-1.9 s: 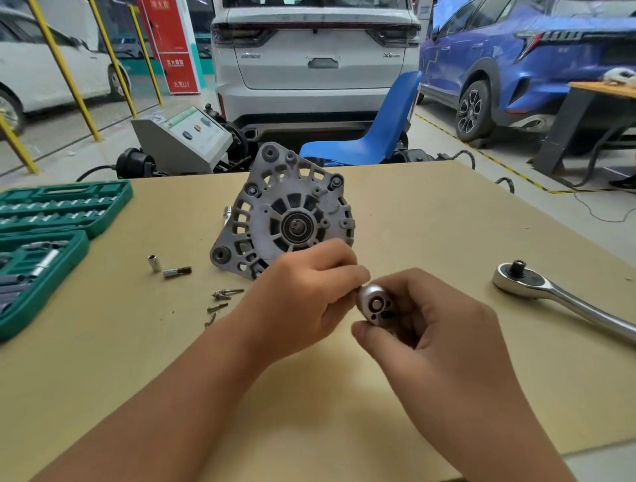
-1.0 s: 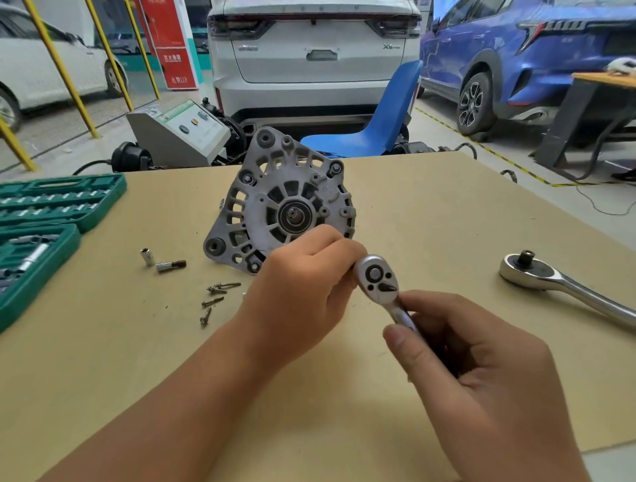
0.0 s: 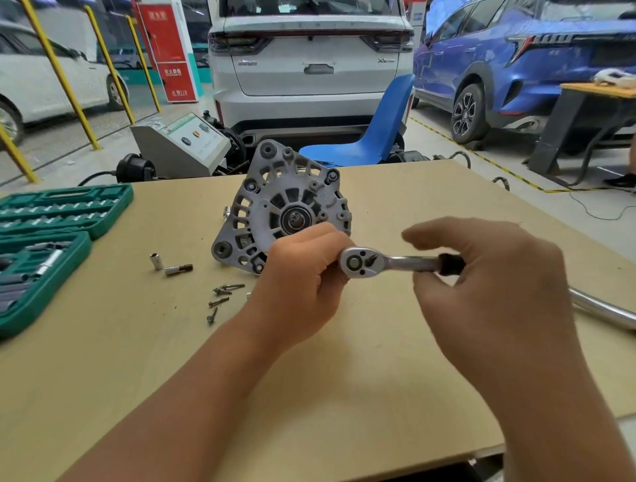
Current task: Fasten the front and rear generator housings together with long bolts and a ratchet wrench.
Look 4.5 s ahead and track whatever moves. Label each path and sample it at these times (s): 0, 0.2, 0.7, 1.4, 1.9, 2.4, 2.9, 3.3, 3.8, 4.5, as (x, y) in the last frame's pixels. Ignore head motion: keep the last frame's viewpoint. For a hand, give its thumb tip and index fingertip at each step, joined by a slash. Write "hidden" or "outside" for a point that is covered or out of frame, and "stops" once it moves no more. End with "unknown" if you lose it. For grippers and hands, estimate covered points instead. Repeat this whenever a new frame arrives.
small ratchet wrench with black grip: (405, 263) (373, 303) (363, 311) (388, 283) (363, 311) (360, 312) (381, 302) (377, 303) (402, 289) (363, 307)
left hand: (347, 254)/(345, 263) (348, 254)/(349, 258) (339, 254)/(347, 258) (349, 249)/(351, 253) (334, 258)/(347, 257) (337, 249)/(347, 256) (342, 254)/(352, 257) (340, 255)/(351, 257) (347, 254)/(356, 256) (346, 254)/(350, 255)
right hand: (427, 279)/(402, 240) (348, 311)/(362, 311) (351, 329)/(353, 299) (361, 321)/(360, 283) (336, 331)/(340, 293) (346, 327)/(346, 287) (368, 316)/(363, 283) (362, 319)/(358, 292) (393, 299)/(382, 269) (355, 325)/(365, 317)

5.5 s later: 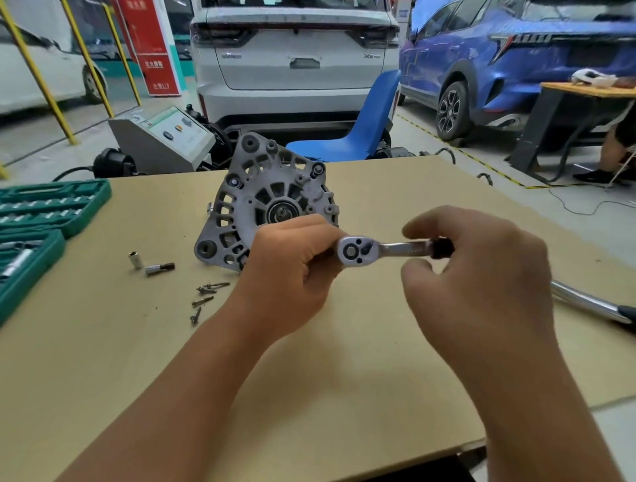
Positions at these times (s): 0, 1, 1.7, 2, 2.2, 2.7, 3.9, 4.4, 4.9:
small ratchet wrench with black grip: (405, 248) (403, 256) (392, 279) (357, 308) (410, 249) (407, 248) (408, 250) (393, 266) (377, 284)
right hand: (419, 273)/(402, 242) (404, 274)/(400, 251) (387, 296)/(382, 270) (350, 322)/(355, 313) (431, 272)/(423, 234) (413, 268)/(413, 234) (436, 265)/(427, 233) (388, 293)/(386, 272) (351, 311)/(357, 296)

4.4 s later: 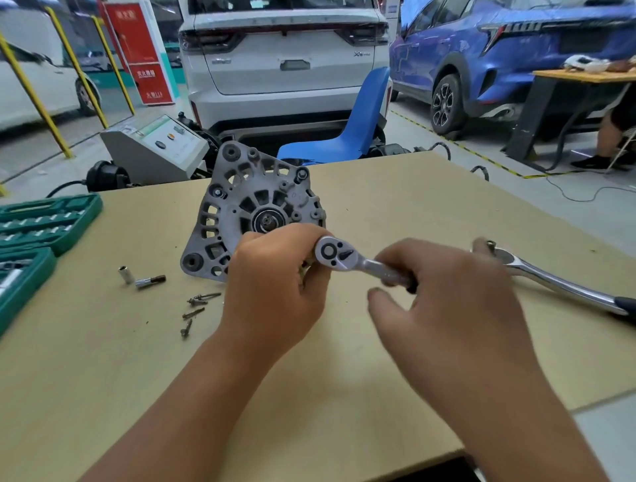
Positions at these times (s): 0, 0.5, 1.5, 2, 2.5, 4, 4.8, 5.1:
small ratchet wrench with black grip: (380, 270) (364, 289) (356, 305) (386, 261) (391, 251) (347, 310) (374, 283) (387, 255)
left hand: (319, 252)/(328, 251) (330, 244)/(325, 250) (317, 258)/(327, 258) (325, 252)/(326, 256) (326, 252)/(325, 254) (326, 248)/(330, 251) (329, 245)/(329, 251) (325, 255)/(328, 257)
right hand: (374, 299)/(371, 278) (337, 319)/(343, 304) (354, 324)/(349, 306) (407, 278)/(391, 256) (421, 271)/(415, 230) (322, 336)/(341, 321) (353, 308)/(359, 305) (405, 272)/(390, 249)

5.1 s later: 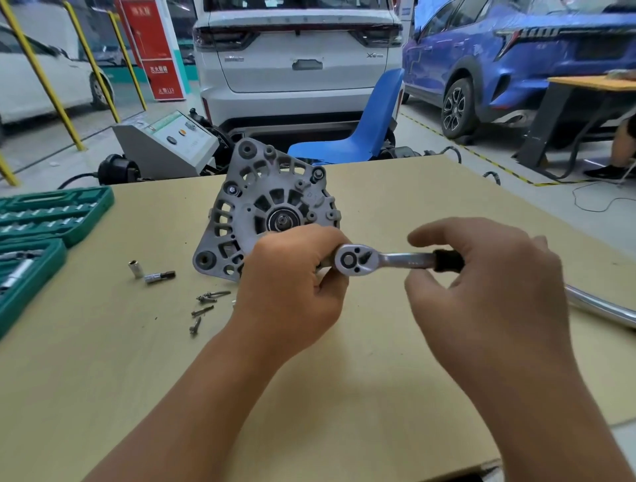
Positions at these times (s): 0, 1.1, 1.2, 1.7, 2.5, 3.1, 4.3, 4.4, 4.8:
small ratchet wrench with black grip: (405, 260) (359, 311) (393, 282) (402, 260) (400, 258) (385, 293) (402, 270) (372, 309) (373, 305)
left hand: (340, 258)/(343, 260) (334, 266)/(344, 261) (336, 265)/(348, 262) (338, 259)/(346, 252) (334, 255)/(342, 252) (344, 259)/(354, 251) (347, 256)/(349, 247) (350, 252)/(353, 246) (342, 250)/(346, 250)
right hand: (424, 279)/(409, 254) (347, 330)/(353, 327) (393, 305)/(380, 285) (397, 293)/(386, 266) (417, 284)/(401, 250) (363, 317)/(361, 294) (397, 293)/(392, 276) (346, 328)/(357, 315) (354, 322)/(358, 310)

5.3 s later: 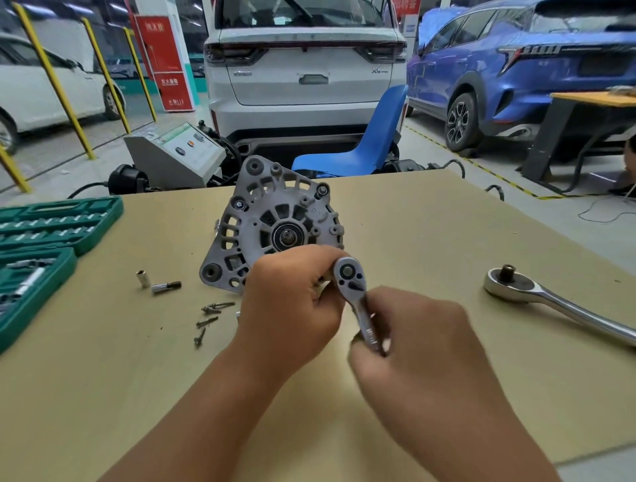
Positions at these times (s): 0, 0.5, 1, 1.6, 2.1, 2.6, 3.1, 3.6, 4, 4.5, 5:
small ratchet wrench with black grip: (365, 322) (386, 315) (398, 292) (400, 288) (373, 317) (353, 332) (375, 314) (392, 286) (399, 275) (397, 264) (364, 323)
left hand: (336, 276)/(348, 270) (335, 279)/(349, 272) (338, 276)/(346, 273) (347, 272)/(352, 269) (339, 274)/(350, 269) (339, 276)/(348, 269) (331, 275)/(348, 271) (341, 267)/(344, 271) (343, 271)/(343, 273) (345, 256)/(341, 264) (346, 268)/(348, 268)
right hand: (356, 345)/(355, 328) (385, 333)/(371, 307) (413, 314)/(395, 287) (389, 314)/(386, 293) (346, 352)/(352, 324) (334, 352)/(346, 334) (377, 340)/(372, 317) (403, 301)/(385, 282) (422, 284)/(401, 277) (418, 299)/(413, 284) (351, 345)/(352, 310)

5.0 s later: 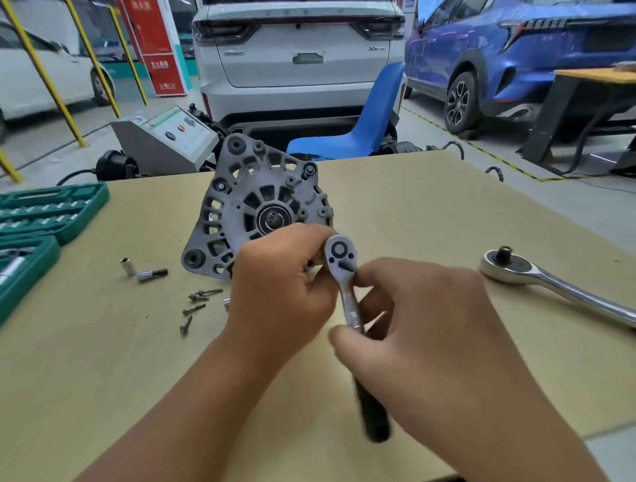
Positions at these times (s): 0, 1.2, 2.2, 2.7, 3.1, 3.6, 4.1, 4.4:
small ratchet wrench with black grip: (351, 308) (343, 309) (375, 294) (398, 265) (394, 277) (399, 254) (395, 263) (390, 277)
right hand: (334, 332)/(338, 295) (325, 337)/(332, 315) (373, 305)/(360, 283) (416, 287)/(396, 253) (400, 293)/(383, 264) (426, 272)/(412, 236) (394, 285)/(386, 254) (398, 294)/(380, 264)

